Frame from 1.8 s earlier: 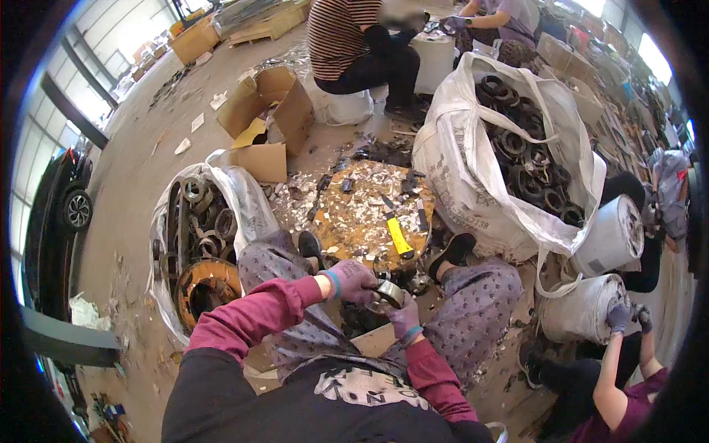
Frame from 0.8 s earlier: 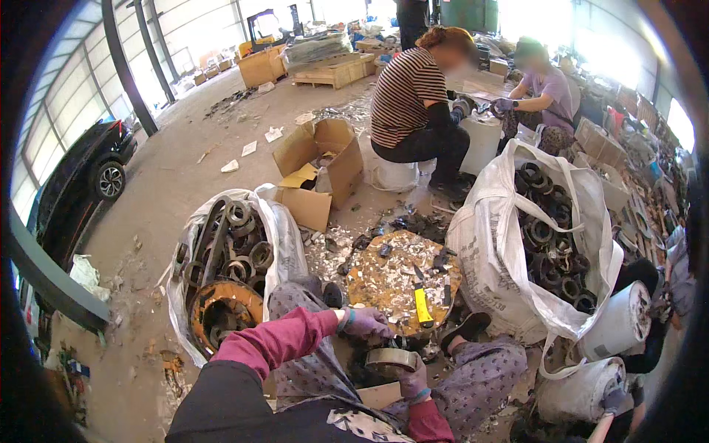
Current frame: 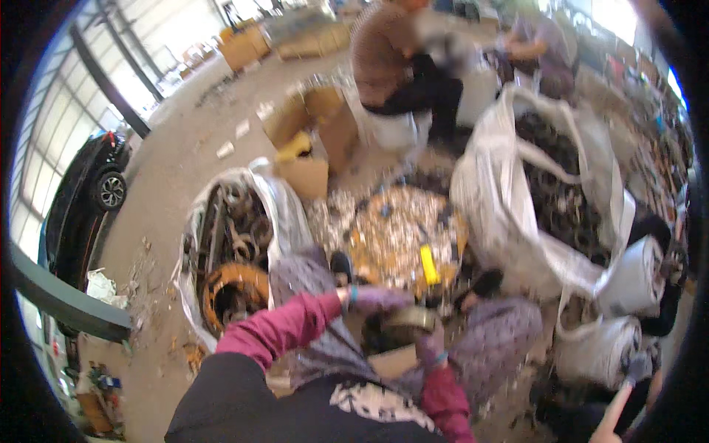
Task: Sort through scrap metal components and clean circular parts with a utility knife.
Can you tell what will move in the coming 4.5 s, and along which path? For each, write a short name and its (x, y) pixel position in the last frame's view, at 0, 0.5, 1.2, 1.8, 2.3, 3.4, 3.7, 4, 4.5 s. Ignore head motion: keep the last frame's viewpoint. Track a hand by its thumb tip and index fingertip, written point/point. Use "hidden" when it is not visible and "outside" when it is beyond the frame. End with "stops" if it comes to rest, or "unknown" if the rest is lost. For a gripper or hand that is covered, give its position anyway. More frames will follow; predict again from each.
silver metal ring: (408, 322) (416, 305) (415, 304) (405, 304) (397, 310) (424, 312) stops
left hand: (395, 314)/(408, 303) (409, 308)/(410, 301) (413, 293)/(416, 297) (394, 282)/(390, 284) (379, 306)/(382, 300) (388, 320)/(382, 322) (386, 324)/(380, 330) (387, 326)/(382, 322) (414, 337)/(412, 302)
right hand: (411, 326)/(418, 312) (409, 312)/(419, 295) (402, 318)/(411, 310) (390, 322)/(401, 313) (388, 327)/(396, 318) (406, 319)/(414, 317) (406, 319)/(415, 317) (407, 320)/(417, 319) (419, 311)/(417, 309)

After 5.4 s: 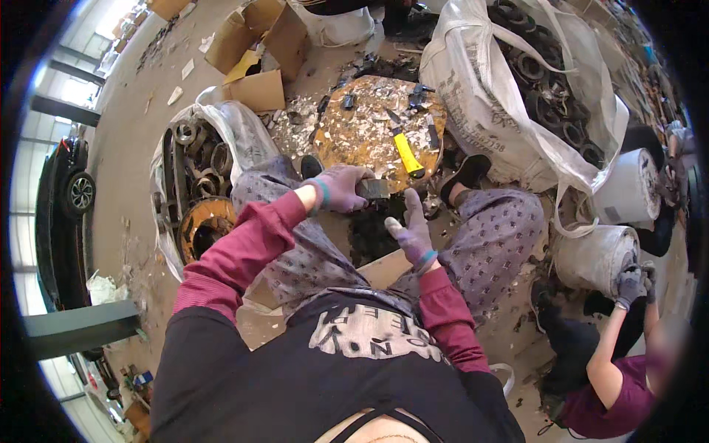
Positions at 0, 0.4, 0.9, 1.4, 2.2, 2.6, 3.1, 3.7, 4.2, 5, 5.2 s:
silver metal ring: (373, 189) (389, 206) (391, 204) (392, 208) (400, 198) (400, 224) (388, 211) (381, 225) (385, 221) (403, 197) (403, 200)
left hand: (363, 205)/(371, 183) (380, 210)/(393, 185) (381, 187)/(383, 157) (385, 198)/(393, 190) (375, 186)/(373, 171) (387, 225)/(393, 214) (384, 143)/(380, 138) (377, 213)/(382, 209) (384, 207)/(380, 202) (359, 215)/(363, 209) (348, 215)/(356, 211)
right hand: (393, 219)/(409, 195) (386, 228)/(389, 210) (401, 212)/(384, 213) (400, 211)/(388, 211) (409, 204)/(402, 206) (391, 228)/(395, 221) (392, 214)/(395, 219) (383, 224)/(388, 224) (377, 232)/(385, 222) (402, 214)/(413, 207) (404, 213)/(413, 204)

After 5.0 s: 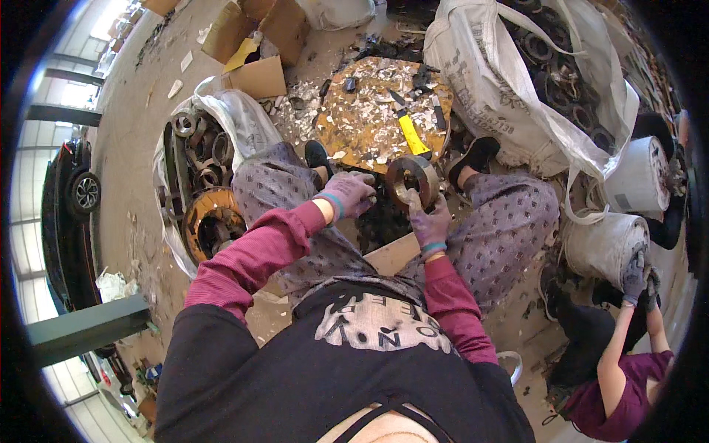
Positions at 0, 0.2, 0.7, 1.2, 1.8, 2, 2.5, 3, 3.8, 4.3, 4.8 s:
silver metal ring: (412, 182) (412, 184) (416, 187) (417, 194) (414, 189) (416, 189) (415, 187) (417, 187) (403, 192) (377, 196) (396, 195)
left hand: (366, 201)/(370, 195) (355, 200)/(364, 196) (384, 213)/(372, 210) (374, 217)/(381, 210) (373, 181)/(369, 191) (359, 165)/(379, 182) (370, 178)/(379, 177) (377, 200)/(381, 167) (376, 189)/(385, 149) (361, 191)/(378, 185) (363, 177)/(368, 156)
right hand: (411, 199)/(422, 192) (413, 198)/(423, 189) (416, 197)/(423, 195) (417, 202)/(426, 196) (416, 198)/(425, 193) (416, 196)/(424, 195) (416, 195)/(423, 194) (416, 196)/(424, 194) (399, 210)/(416, 193) (393, 218)/(411, 178) (378, 224)/(391, 209)

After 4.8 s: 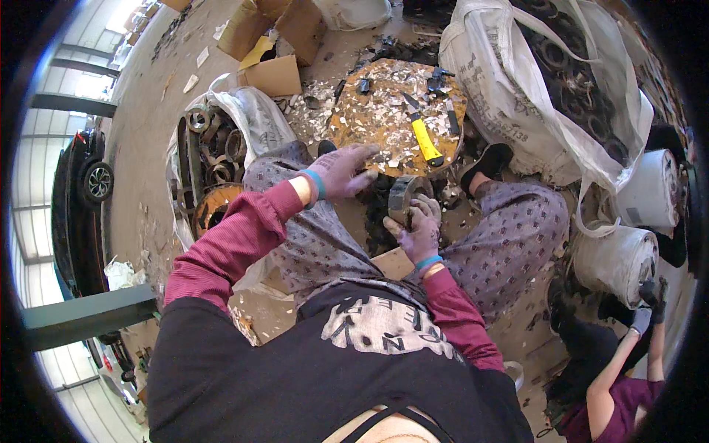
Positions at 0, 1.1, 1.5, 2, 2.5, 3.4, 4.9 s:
silver metal ring: (408, 196) (409, 192) (409, 197) (410, 198) (414, 199) (425, 197) (374, 170)
thin brown ring cover: hidden hidden (388, 199) (376, 199) (381, 170) (384, 173) hidden
left hand: (375, 176)/(381, 155) (385, 161)/(391, 165) (391, 167)/(386, 166) (381, 189)/(395, 173) (401, 153)/(397, 154) (379, 167)/(375, 160) (364, 165)/(355, 161)
right hand: (388, 224)/(402, 210) (391, 217)/(400, 206) (394, 219)/(402, 208) (397, 217)/(404, 210) (395, 216)/(407, 211) (416, 203)/(417, 203) (429, 157)/(441, 134)

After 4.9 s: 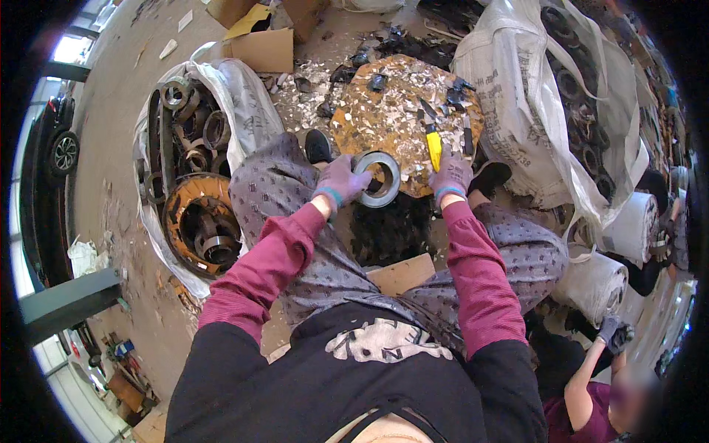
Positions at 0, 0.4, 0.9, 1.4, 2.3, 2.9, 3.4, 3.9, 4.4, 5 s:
silver metal ring: (377, 179) (403, 158) (405, 161) (411, 161) (418, 155) (410, 161) (402, 157) (410, 147) (414, 143) (416, 144)
yellow utility knife: (433, 146) (456, 160) (443, 155) (437, 147) (449, 154) (436, 152) (427, 142) (438, 141) (436, 141) (436, 147)
left hand: (367, 175)/(354, 166) (395, 154)/(378, 150) (397, 157)/(382, 149) (405, 161)/(389, 146) (412, 156)/(400, 136) (422, 161)/(415, 126) (401, 153)/(399, 124) (407, 152)/(406, 120) (411, 152)/(410, 119) (410, 153)/(411, 124)
right hand: (432, 169)/(448, 147) (456, 168)/(461, 162) (455, 170)/(448, 148) (476, 174)/(443, 142) (473, 181)/(452, 147) (456, 179)/(441, 145) (450, 163)/(429, 139) (455, 168)/(427, 136) (456, 167)/(440, 138) (459, 168)/(440, 137)

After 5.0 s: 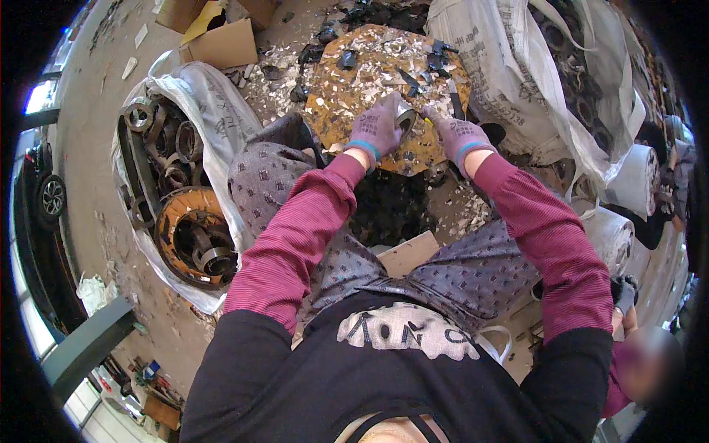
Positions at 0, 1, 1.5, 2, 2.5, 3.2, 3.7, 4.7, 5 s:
silver metal ring: (404, 119) (399, 126) (405, 126) (403, 123) (404, 125) (407, 123) (398, 153) (379, 185) (391, 164)
yellow utility knife: (427, 120) (429, 130) (435, 136) (445, 144) (451, 142) (454, 146) (469, 160) (492, 205) (494, 186)
left hand: (398, 129)/(395, 97) (394, 130)/(393, 99) (394, 132)/(397, 103) (397, 132)/(397, 102) (400, 129)/(398, 104) (401, 131)/(400, 102) (396, 139)/(392, 116) (376, 173)/(383, 155) (385, 154)/(383, 135)
right hand: (454, 138)/(428, 108) (449, 149)/(431, 120) (457, 160)/(438, 125) (465, 162)/(447, 132) (468, 164)/(451, 129) (468, 163)/(465, 150) (476, 172)/(472, 159) (497, 221)/(484, 206) (505, 207)/(499, 188)

